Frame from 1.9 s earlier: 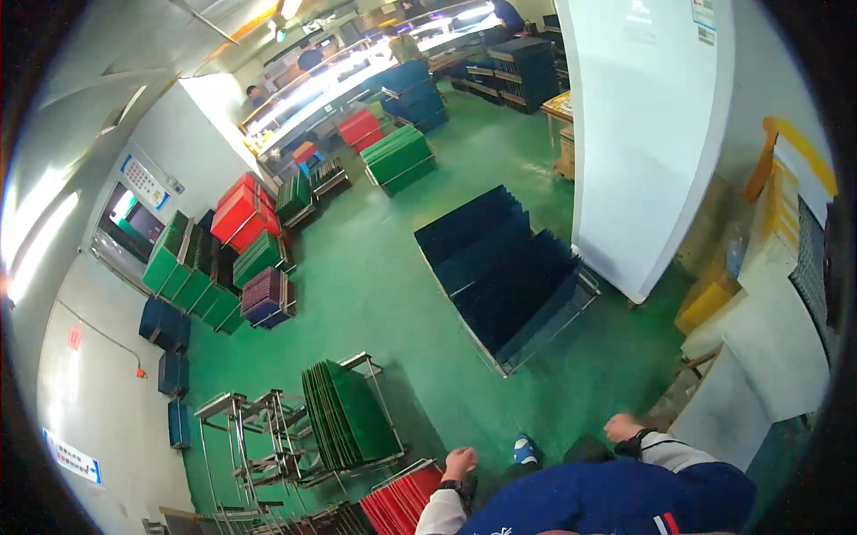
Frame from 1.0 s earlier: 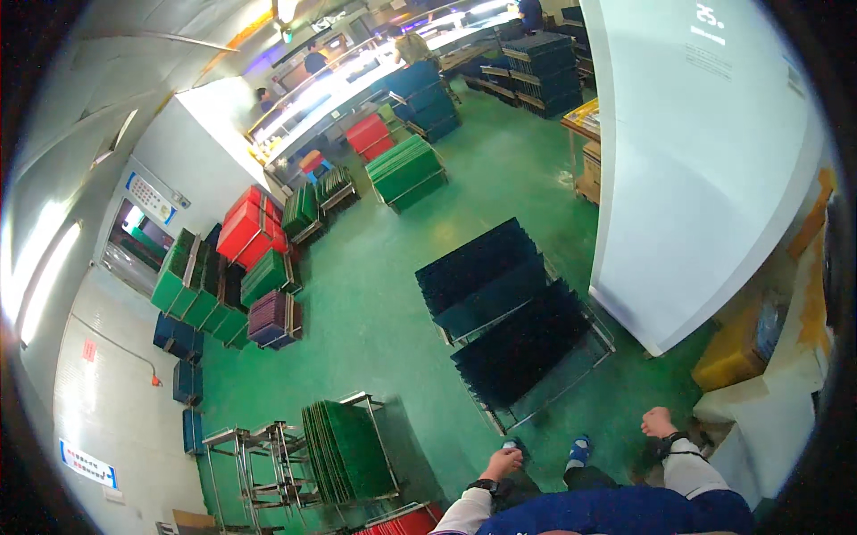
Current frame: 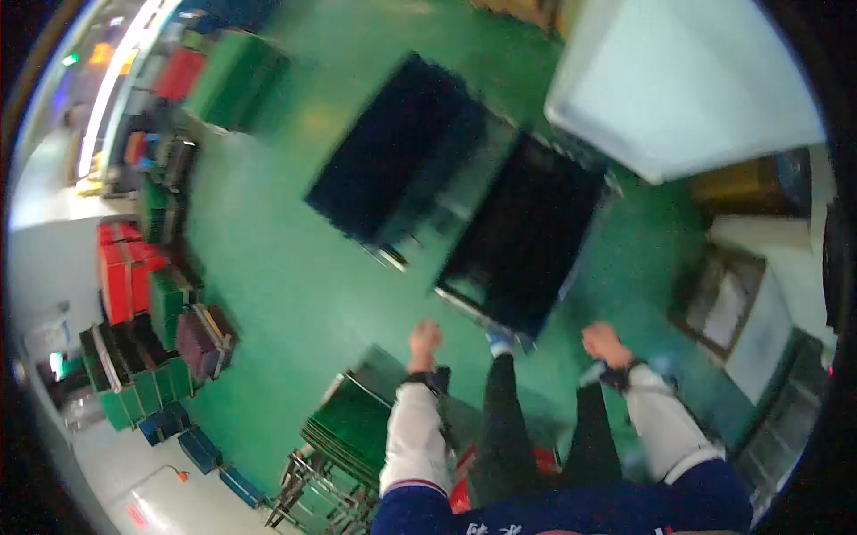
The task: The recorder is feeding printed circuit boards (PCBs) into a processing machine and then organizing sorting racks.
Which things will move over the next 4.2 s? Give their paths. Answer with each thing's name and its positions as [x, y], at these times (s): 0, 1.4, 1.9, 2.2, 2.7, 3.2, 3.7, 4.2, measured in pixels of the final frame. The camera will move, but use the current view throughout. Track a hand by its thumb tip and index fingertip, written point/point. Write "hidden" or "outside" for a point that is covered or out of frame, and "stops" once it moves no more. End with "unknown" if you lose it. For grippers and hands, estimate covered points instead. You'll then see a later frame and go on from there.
metal rack full of dark blue boards: [522, 238] [553, 250] [627, 284] [644, 294] [667, 301] stops
left hand: [432, 327]/[431, 325] [460, 377]/[459, 373] [562, 372]/[566, 365] [594, 374]/[596, 365] [590, 370]/[582, 363] [502, 341]/[499, 337] [440, 311]/[442, 312] [415, 288]/[420, 293]
right hand: [581, 336]/[586, 345] [614, 302]/[610, 306] [668, 329]/[664, 332] [683, 342]/[680, 339] [657, 429]/[659, 428] [622, 373]/[620, 378] [611, 294]/[611, 298] [593, 179]/[596, 185]

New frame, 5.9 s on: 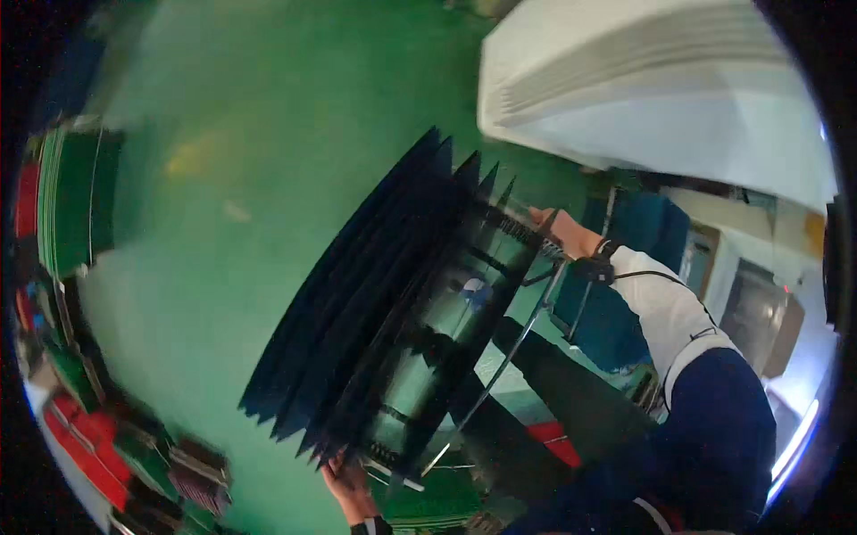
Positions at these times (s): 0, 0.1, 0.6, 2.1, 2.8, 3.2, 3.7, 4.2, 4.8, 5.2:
metal rack of dark blue boards: [402, 308] [436, 305] [573, 299] [727, 385] [742, 381] [758, 381] [745, 381] [738, 390] [724, 351] [730, 329]
left hand: [309, 454]/[321, 443] [314, 463]/[327, 454] [258, 376]/[284, 374] unknown
right hand: [532, 228]/[524, 202] [557, 236]/[553, 226] [642, 309]/[630, 312] [520, 488]/[512, 485] [543, 494]/[537, 491] [563, 479]/[558, 476] [603, 480]/[588, 479] [595, 471]/[590, 469] [581, 482]/[572, 480] [575, 491]/[564, 484]

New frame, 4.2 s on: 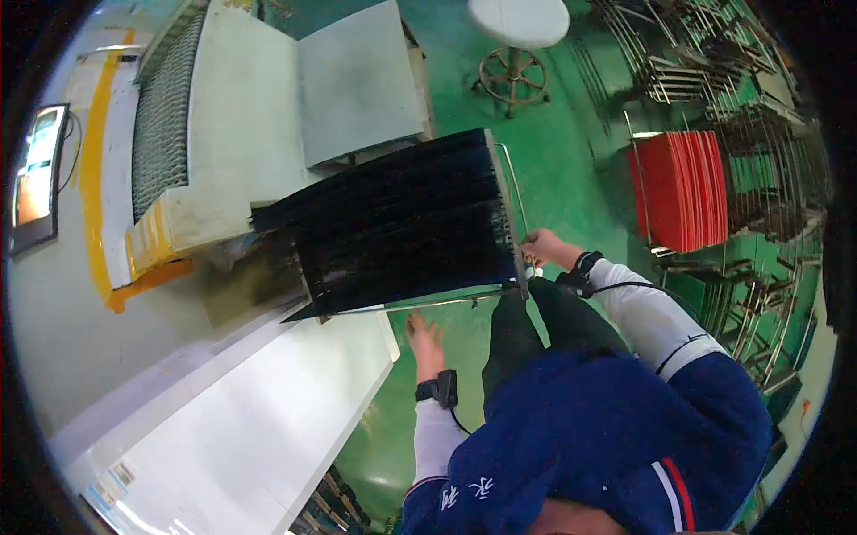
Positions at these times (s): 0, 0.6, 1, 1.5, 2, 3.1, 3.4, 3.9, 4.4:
metal rack of dark blue boards: [402, 230] [399, 248] [390, 253] [387, 262] [385, 254] [405, 270] stops
left hand: [419, 316]/[412, 316] [448, 329]/[443, 315] [459, 333]/[454, 326] [487, 340]/[480, 338] [506, 326]/[501, 326] [565, 289]/[547, 300] [567, 287]/[557, 300] [549, 292]/[554, 287] [543, 290]/[549, 284]
right hand: [522, 249]/[523, 252] [514, 277]/[517, 279] [514, 287]/[518, 287] [588, 202]/[588, 207] [490, 161]/[490, 161] [411, 190]/[410, 187] [399, 189]/[397, 187] [400, 183]/[400, 180] [399, 183]/[401, 182]

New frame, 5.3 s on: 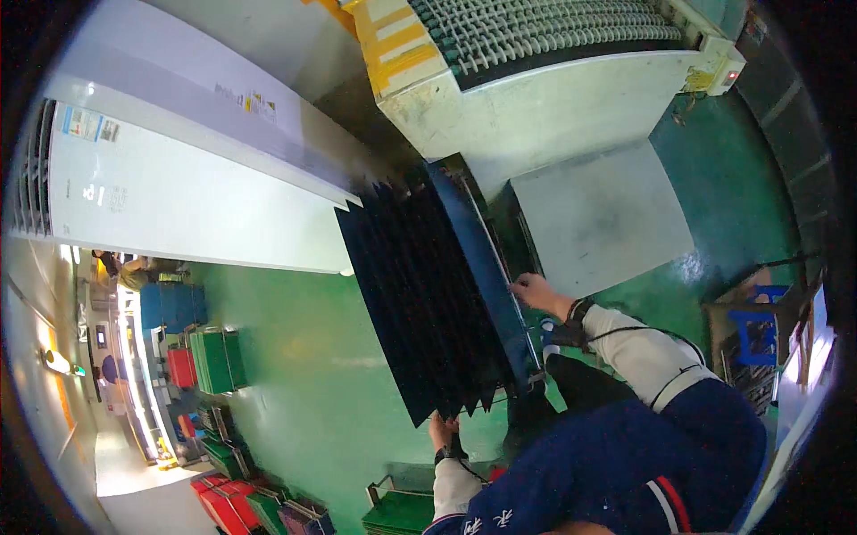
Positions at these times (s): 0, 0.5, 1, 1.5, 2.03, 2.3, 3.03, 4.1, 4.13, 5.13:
metal rack of dark blue boards: [435, 288] [438, 296] [449, 298] [433, 303] [427, 296] [423, 297] [435, 294] [449, 294] stops
left hand: [444, 412]/[445, 408] [454, 412]/[459, 406] [460, 424]/[463, 420] [453, 428]/[454, 424] [460, 442]/[460, 439] [462, 448]/[462, 444] [463, 432]/[466, 425] [465, 433]/[467, 425] [464, 432]/[467, 424] [470, 429]/[474, 419]
right hand: [510, 285]/[516, 286] [478, 205]/[486, 203] [469, 171]/[463, 168] [446, 166]/[442, 167] [447, 173]/[445, 173] [446, 170]/[447, 169] [453, 172]/[449, 181] [492, 178]/[490, 175] [496, 185]/[495, 182] [505, 229]/[510, 231]

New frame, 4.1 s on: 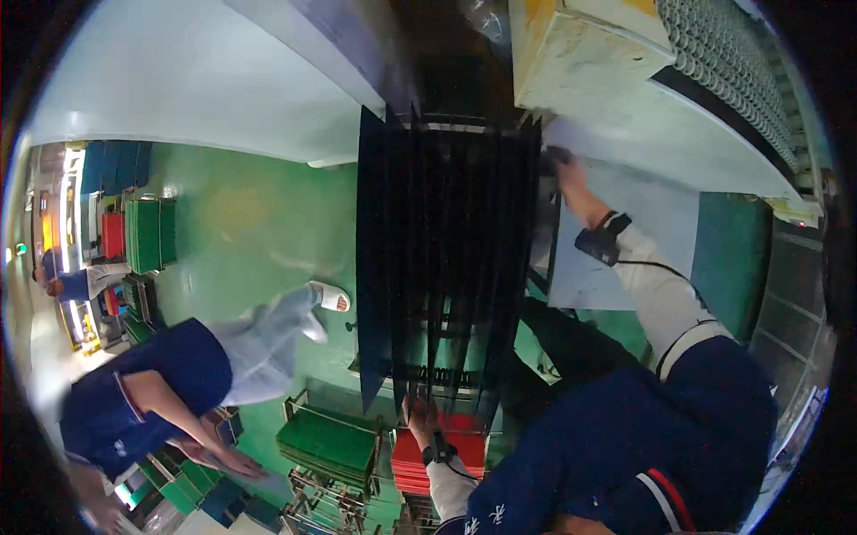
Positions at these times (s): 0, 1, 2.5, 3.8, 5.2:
metal rack of dark blue boards: [445, 261] [443, 259] [425, 236] [451, 207] [451, 207]
left hand: [406, 400]/[410, 390] [415, 403]/[421, 392] [391, 376]/[397, 369] [468, 362]/[469, 355] [585, 361]/[576, 348]
right hand: [548, 154]/[545, 147] [526, 199]/[530, 203] [537, 290]/[539, 297] [590, 342]/[591, 338] [604, 327]/[602, 326]

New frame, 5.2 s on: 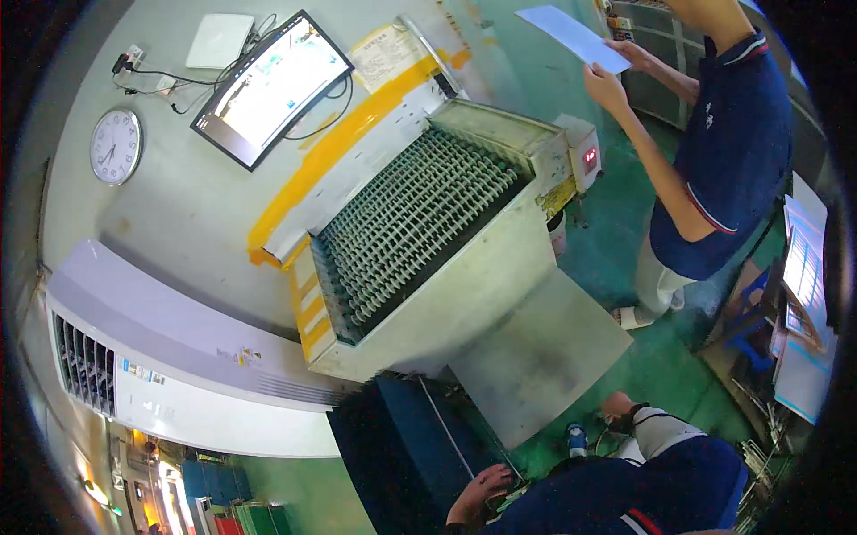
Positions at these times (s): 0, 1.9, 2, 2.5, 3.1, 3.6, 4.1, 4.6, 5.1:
stack of silver PCB panels with blue stripes: [803, 267] [803, 267] [803, 267] [803, 267] [803, 267] [803, 267] [803, 267] [809, 278] [811, 285]
left hand: [498, 474]/[504, 469] [488, 424]/[494, 427] [490, 423]/[496, 427] [493, 422]/[498, 425] [495, 422]/[496, 428] [510, 406]/[512, 412] [535, 378]/[532, 387] [524, 368]/[523, 376] [539, 387]/[531, 388]
right hand: [600, 415]/[601, 415] [611, 423]/[615, 422] [612, 423]/[617, 424] [614, 421]/[618, 422] [609, 436]/[612, 437] [636, 408]/[639, 406] [697, 339]/[698, 343] [779, 272]/[771, 274] [782, 287]/[777, 286]

